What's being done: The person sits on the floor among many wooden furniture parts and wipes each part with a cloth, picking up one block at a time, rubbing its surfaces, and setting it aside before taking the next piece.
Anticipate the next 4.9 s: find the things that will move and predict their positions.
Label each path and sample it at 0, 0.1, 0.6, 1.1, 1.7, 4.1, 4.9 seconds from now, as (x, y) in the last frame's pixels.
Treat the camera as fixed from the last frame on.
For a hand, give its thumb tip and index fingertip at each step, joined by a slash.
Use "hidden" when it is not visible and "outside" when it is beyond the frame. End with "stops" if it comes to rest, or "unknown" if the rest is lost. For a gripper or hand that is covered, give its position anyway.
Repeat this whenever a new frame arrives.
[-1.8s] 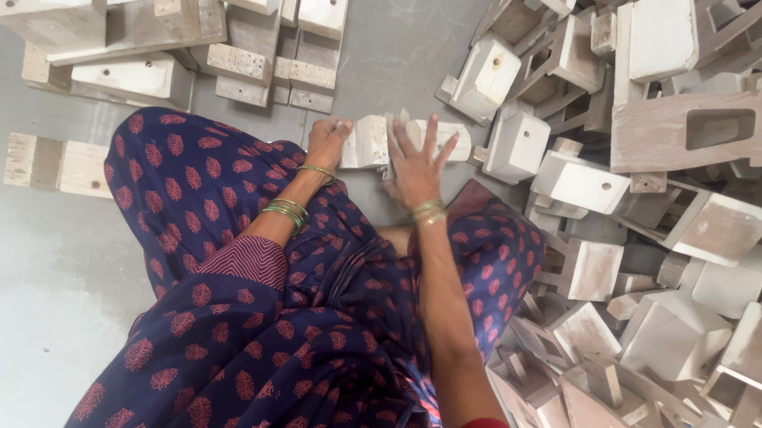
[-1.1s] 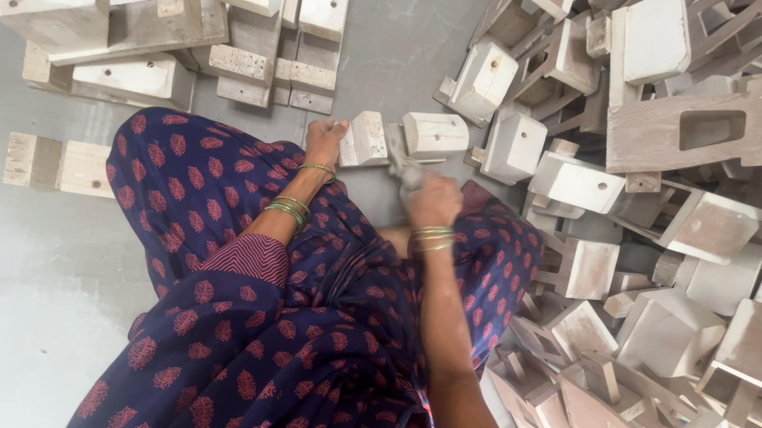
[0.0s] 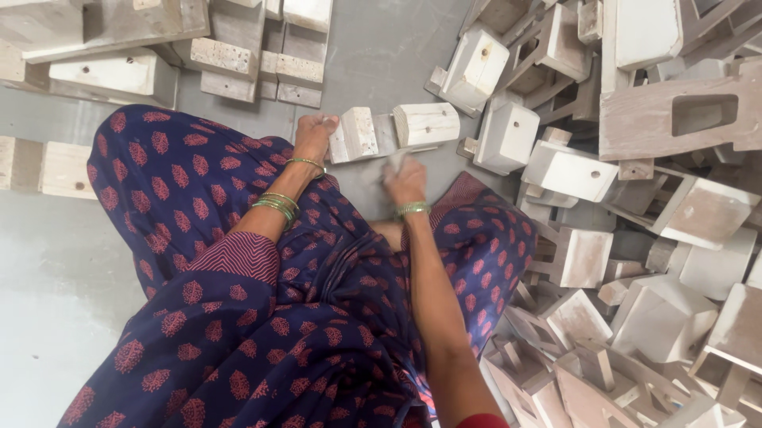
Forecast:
grey wiping cloth: (394, 165) (366, 182) (433, 122) (428, 128) (367, 133) (425, 166) (418, 170)
right hand: (382, 157)/(397, 152) (372, 172)/(381, 163) (411, 123)/(424, 97) (440, 112)/(445, 97) (335, 149)/(334, 109) (442, 158)/(439, 146) (435, 162)/(431, 151)

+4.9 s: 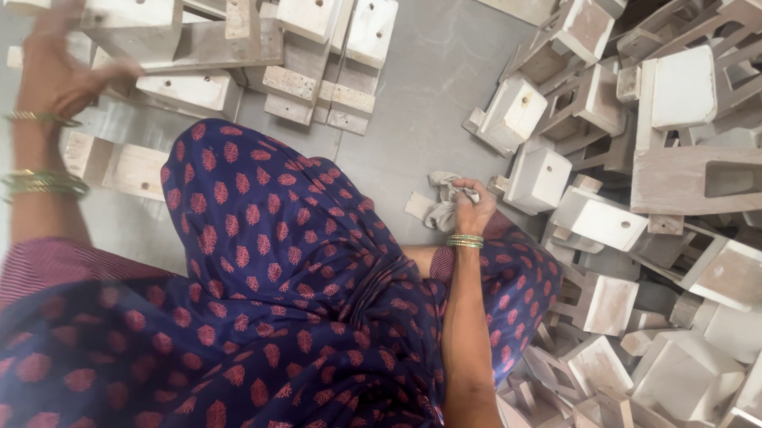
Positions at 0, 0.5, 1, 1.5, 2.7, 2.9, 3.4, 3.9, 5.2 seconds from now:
grey wiping cloth: (442, 201) (438, 198) (435, 195) (418, 189) (440, 163) (429, 154) (423, 153) (405, 158) (433, 147)
wooden part with two-holed white block: (190, 36) (180, 39) (187, 30) (173, 34) (423, 167) (420, 169) (421, 168) (424, 168) (431, 165)
left hand: (128, 68)/(80, 12) (139, 54)/outside (162, 72)/outside (145, 75)/(95, 10) (391, 186)/(393, 136) (383, 188)/(378, 140) (386, 186)/(381, 141) (384, 181)/(380, 142) (389, 142)/(393, 150)
right hand: (460, 195)/(457, 184) (455, 191)/(450, 181) (452, 188)/(447, 178) (403, 208)/(424, 166) (443, 171)/(461, 155) (413, 167)/(434, 146) (414, 170)/(419, 135) (410, 184)/(401, 150) (439, 176)/(432, 144)

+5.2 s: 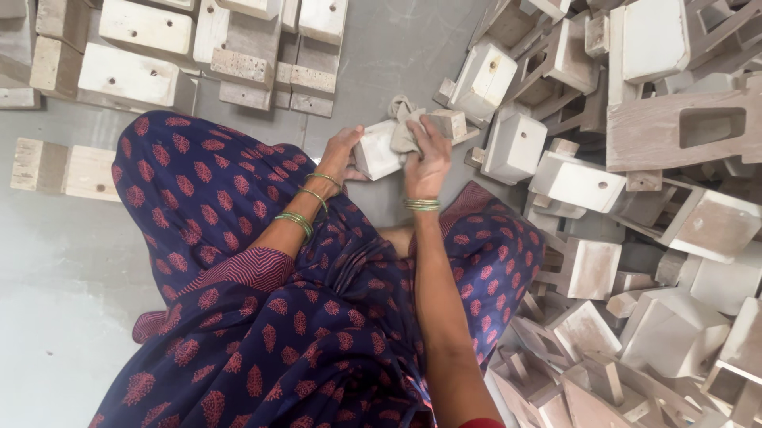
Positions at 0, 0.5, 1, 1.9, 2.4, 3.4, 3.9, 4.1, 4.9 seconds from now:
grey wiping cloth: (405, 126) (410, 129) (427, 155) (433, 143) (412, 137) (417, 169) (428, 142) stops
wooden part with two-holed white block: (405, 144) (402, 142) (403, 139) (414, 157) (419, 163) (402, 152) stops
left hand: (361, 125)/(368, 133) (357, 119)/(364, 130) (374, 144)/(363, 133) (375, 169)/(398, 153) (372, 173)/(392, 143) (368, 170)/(361, 127) (374, 181)/(382, 133) (375, 176)/(379, 133) (369, 172)/(373, 129)
right hand: (415, 155)/(403, 123) (403, 158)/(409, 130) (437, 156)/(445, 140) (424, 157)/(419, 138) (420, 162)/(411, 136) (424, 161)/(425, 148) (423, 176)/(420, 145) (413, 185)/(405, 165) (406, 183)/(414, 167)

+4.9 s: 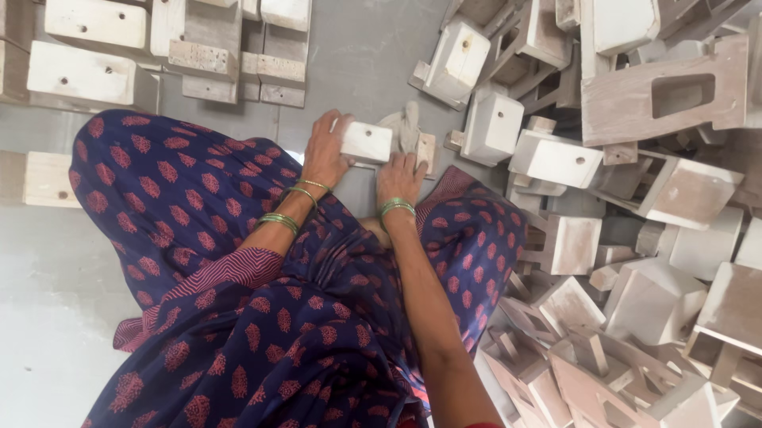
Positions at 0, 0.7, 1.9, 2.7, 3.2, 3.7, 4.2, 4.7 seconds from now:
grey wiping cloth: (405, 128) (422, 113) (407, 169) (402, 116) (400, 113) (401, 121) (403, 125) (408, 131)
wooden part with two-holed white block: (380, 145) (370, 134) (348, 129) (347, 137) stops
left hand: (350, 162)/(351, 117) (352, 160)/(346, 110) (329, 155)/(324, 105) (344, 159)/(341, 113) (344, 162)/(341, 115) (345, 163)/(341, 116) stops
right hand: (389, 170)/(396, 154) (407, 135)/(414, 115) (412, 169)/(428, 143) (407, 122)/(408, 113) (407, 124)/(409, 114) (403, 130)/(410, 123) (405, 130)/(410, 123) (412, 141)/(418, 126)

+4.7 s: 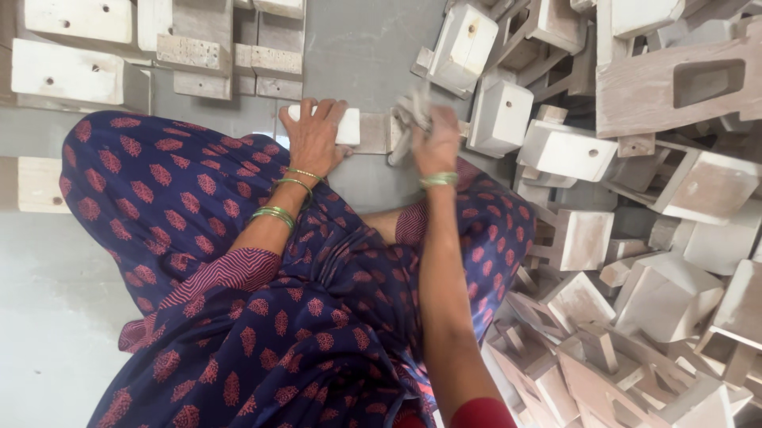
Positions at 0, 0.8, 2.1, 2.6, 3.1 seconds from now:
grey wiping cloth: (411, 119) (400, 156) (336, 150) (394, 108) (406, 91)
wooden part with two-holed white block: (352, 128) (354, 133) (373, 127) (365, 149) (367, 144)
left hand: (352, 153)/(345, 105) (345, 154)/(331, 115) (339, 117)/(358, 142) (348, 125)/(361, 155) (346, 123)/(361, 151)
right hand: (415, 130)/(421, 114) (420, 143)/(426, 127) (368, 161)/(365, 143) (392, 130)/(390, 113) (416, 123)/(417, 103)

